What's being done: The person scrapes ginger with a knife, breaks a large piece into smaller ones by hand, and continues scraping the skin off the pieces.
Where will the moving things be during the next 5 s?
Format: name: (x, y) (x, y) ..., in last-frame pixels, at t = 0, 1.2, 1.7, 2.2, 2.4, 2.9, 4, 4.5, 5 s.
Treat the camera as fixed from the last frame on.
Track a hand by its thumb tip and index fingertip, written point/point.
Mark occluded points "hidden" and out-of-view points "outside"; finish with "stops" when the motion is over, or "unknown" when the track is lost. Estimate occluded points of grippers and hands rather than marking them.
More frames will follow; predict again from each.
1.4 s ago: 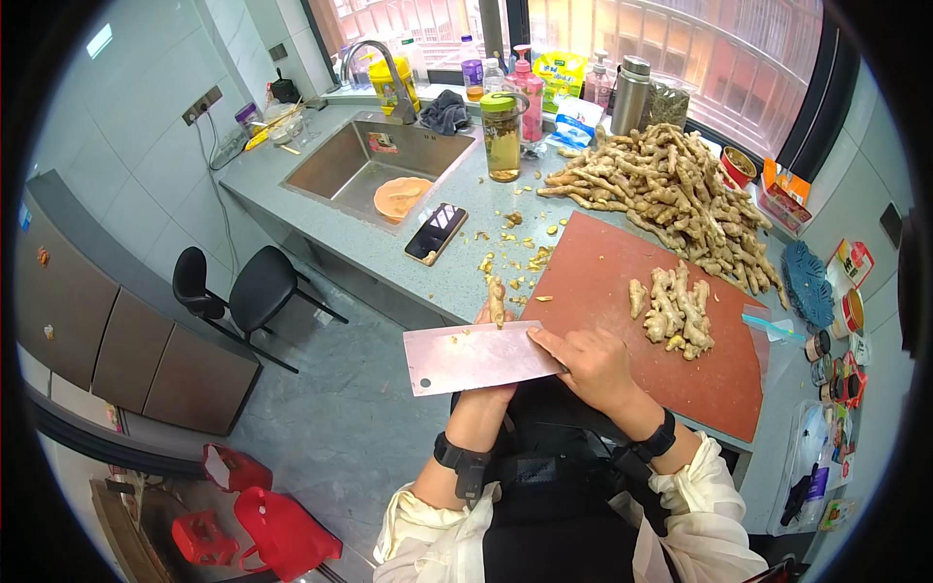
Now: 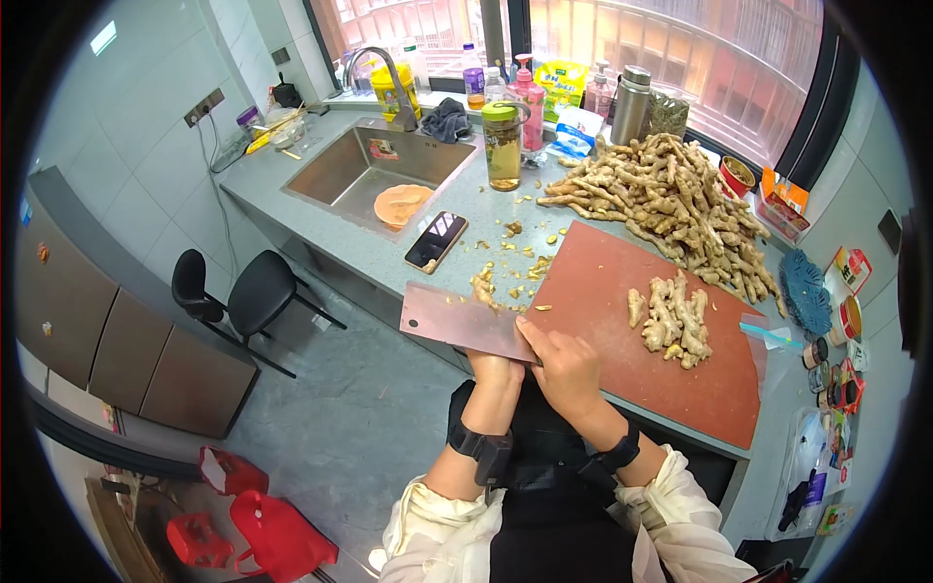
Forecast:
steel cleaver with black handle: (481, 326) (502, 292) (615, 269) (738, 313) (746, 325) (744, 330) (731, 341) stops
slender ginger piece: (484, 291) (495, 310) (498, 290) (618, 311) stops
left hand: (474, 306)/(488, 298) (480, 293)/(494, 283) (504, 297)/(502, 272) (600, 313)/(599, 282) (506, 276)/(497, 252) (494, 299)/(481, 268) (681, 227)/(690, 200) (738, 258)/(757, 241) (743, 254)/(747, 250)
right hand: (534, 355)/(525, 322) (550, 330)/(542, 300) (615, 325)/(613, 312) (713, 356)/(716, 351) (722, 365)/(723, 366) (725, 367)/(725, 368) (711, 379)/(713, 373) stops

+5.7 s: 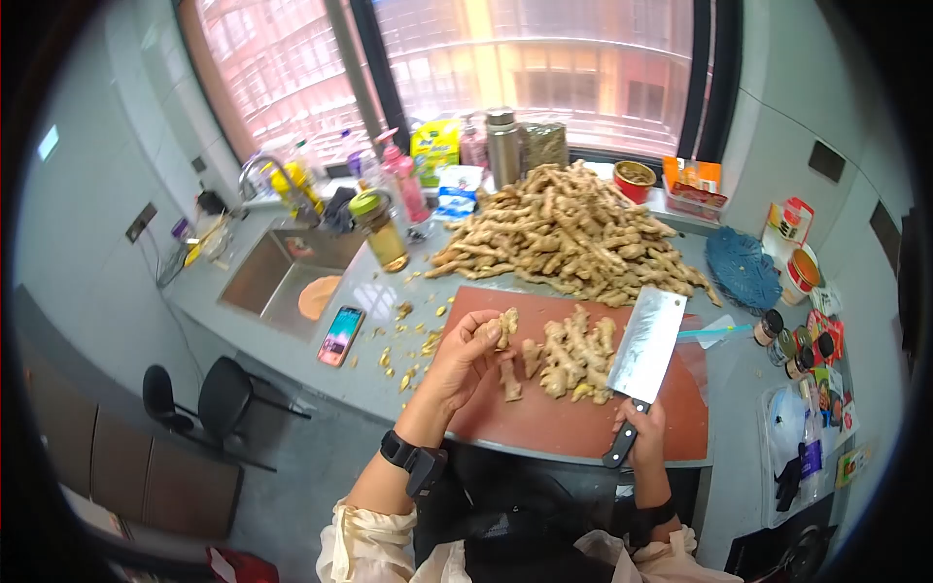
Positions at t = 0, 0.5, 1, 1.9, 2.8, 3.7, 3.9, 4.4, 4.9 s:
steel cleaver with black handle: (644, 359) (463, 357) (379, 405) (386, 396) (390, 399) (390, 407) (390, 408) (389, 409) (414, 357)
short knobby ginger piece: (504, 328) (402, 397) hidden hidden hidden (394, 382) (394, 380) (390, 379) (382, 391)
left hand: (494, 324)/(499, 315) (396, 393)/(405, 383) (388, 398)/(387, 390) (386, 394)/(386, 384) (384, 398)/(392, 385) (391, 389)/(401, 368) (392, 388)/(399, 366) (392, 393)/(393, 378) (369, 394)/(372, 378)
right hand: (627, 406)/(628, 401) (499, 406)/(494, 381) (440, 415)/(417, 393) (452, 411)/(427, 387) (452, 413)/(432, 393) (451, 412)/(439, 396) (453, 415)/(437, 397) (452, 411)/(434, 395) (458, 389)/(453, 371)

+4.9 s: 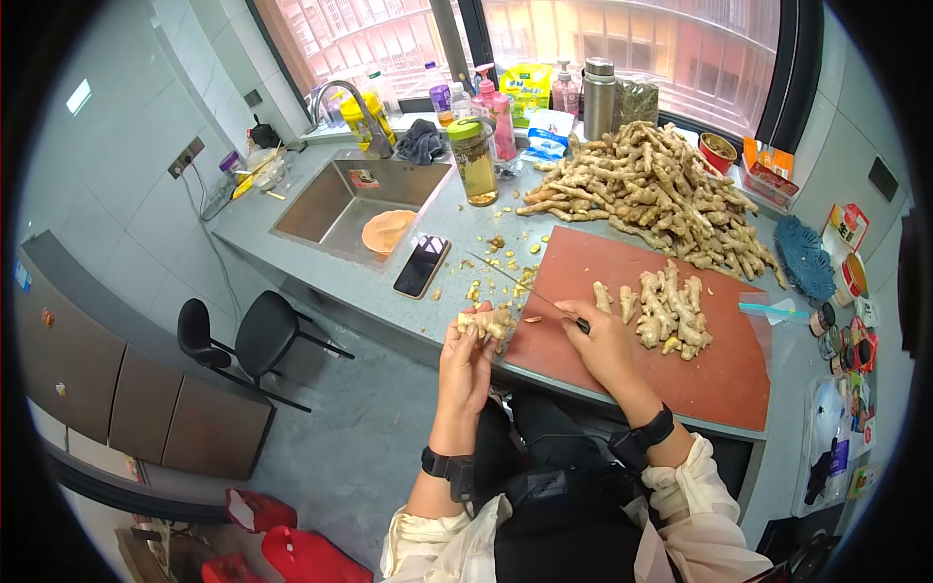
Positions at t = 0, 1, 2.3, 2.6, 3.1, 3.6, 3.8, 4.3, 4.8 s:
steel cleaver with black handle: (525, 289) (488, 344) (517, 337) (526, 309) (502, 346) (510, 347) (534, 320) (507, 353) (535, 321)
short knobby ginger piece: (487, 324) hidden (483, 357) (486, 333) (498, 319) (491, 335) (489, 342) (498, 324) (494, 352)
left hand: (474, 326)/(475, 309) (479, 334)/(479, 322) (475, 341)/(476, 329) (484, 333)/(476, 322) (474, 329)/(477, 324) (483, 345)/(477, 333) (477, 340)/(476, 331) (484, 333)/(485, 326) (476, 344)/(482, 331)
right hand: (568, 327)/(565, 307) (554, 350)/(541, 328) (576, 345)/(564, 328) (584, 338)/(574, 315) (563, 345)/(558, 333) (570, 347)/(563, 336) (592, 348)/(582, 328) (573, 358)/(565, 338) (591, 344)/(581, 325)

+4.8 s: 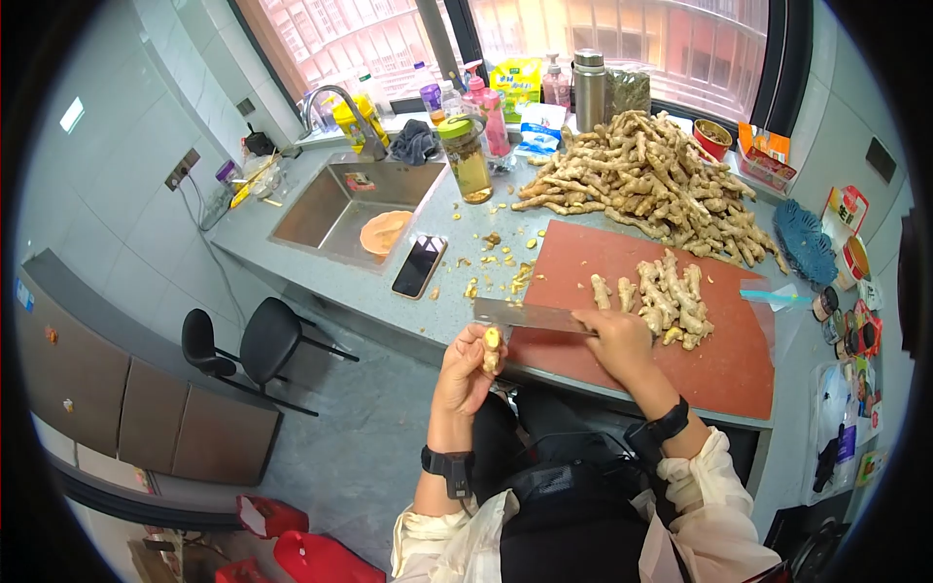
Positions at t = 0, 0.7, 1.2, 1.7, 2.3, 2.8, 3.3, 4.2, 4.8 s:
steel cleaver with black handle: (532, 316) (506, 350) (519, 318) (547, 311) (567, 320) (499, 355) (497, 342) (496, 337) (482, 367)
short knobby ginger piece: (491, 350) (488, 346) (486, 344) (495, 334) (509, 323) (501, 316) (497, 315) (486, 318) (479, 321)
left hand: (472, 342)/(479, 329) (482, 336)/(484, 330) (481, 337)/(476, 325) (485, 335)/(484, 320) (500, 330)/(506, 310) (481, 337)/(498, 326) (488, 342)/(489, 325) (478, 335)/(485, 321) (461, 339)/(475, 316)
right hand: (590, 338)/(579, 319) (569, 349)/(561, 334) (590, 339)/(573, 317) (585, 335)/(580, 315) (589, 345)/(585, 324) (560, 353)/(556, 336) (556, 347)/(552, 330) (558, 342)/(552, 325) (546, 359)/(539, 343)

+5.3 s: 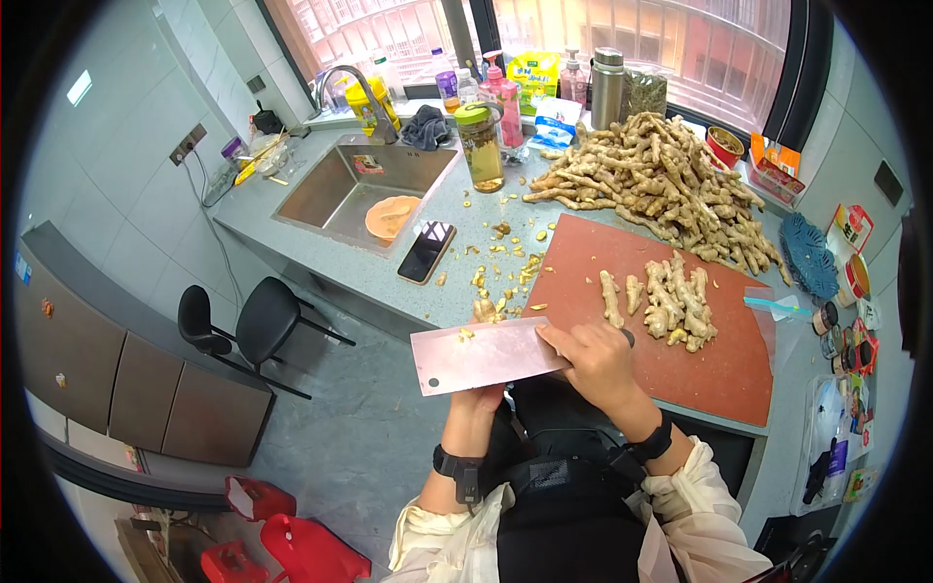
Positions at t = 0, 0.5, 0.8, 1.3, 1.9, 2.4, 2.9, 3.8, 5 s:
steel cleaver with black handle: (491, 356) (489, 356) (491, 355) (498, 351) (507, 349) (676, 287) (743, 305) (739, 303) (765, 316)
short knobby ginger piece: (487, 310) (487, 311) (486, 310) (485, 308) (484, 308) (540, 308) (632, 299) stops
left hand: (467, 334)/(484, 314) (478, 326)/(481, 302) (474, 323)/(482, 298) (477, 322)/(484, 298) (472, 323)/(486, 300) (540, 304)/(536, 288) (574, 303)/(576, 273) (597, 287)/(595, 254) (728, 203)/(736, 182)
right hand: (557, 351)/(549, 332) (554, 349)/(549, 334) (556, 351)/(550, 333) (561, 348)/(557, 330) (567, 347)/(563, 331) (659, 341)/(658, 331) (725, 348)/(724, 348) (722, 352)/(720, 352) (736, 362)/(740, 352)

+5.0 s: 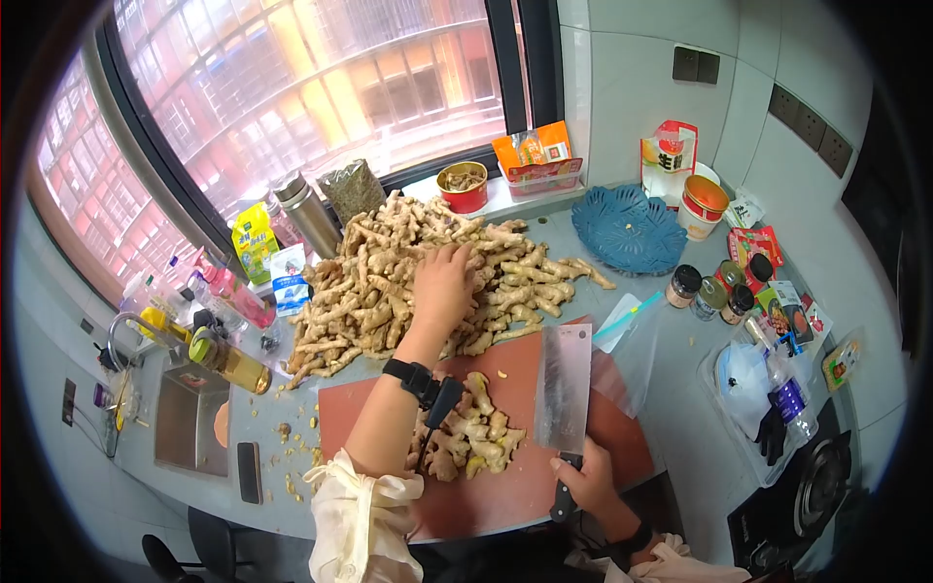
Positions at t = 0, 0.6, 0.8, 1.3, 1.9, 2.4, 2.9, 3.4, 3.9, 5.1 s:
steel cleaver with black handle: (563, 402) (559, 403) (543, 420) (536, 443) (452, 548) (452, 548) (452, 548) (452, 548) (509, 471) outside
large branched ginger piece: hidden (454, 233) (414, 287) (310, 447) (305, 519) (283, 527) (299, 531) (300, 541) (302, 526) (309, 537)
long ginger branch: hidden hidden hidden hidden hidden (289, 538) (322, 496) (319, 506) stops
left hand: (468, 277)/(466, 245) (452, 243)/(450, 227) (379, 286)/(376, 274) (303, 472)/(291, 468) (307, 545)/(296, 530) (289, 538)/(308, 534) (305, 546)/(313, 534) (305, 549)/(297, 532) (308, 536)/(311, 520) (309, 535)/(316, 527)
right hand: (554, 463)/(560, 441) (552, 464)/(558, 442) (547, 462)/(556, 442) (544, 453)/(564, 417) (319, 535)/(318, 523) (318, 542)/(322, 533) (352, 485)/(358, 470) (462, 485)/(462, 461) (555, 474)/(574, 428) (331, 550)/(300, 540)

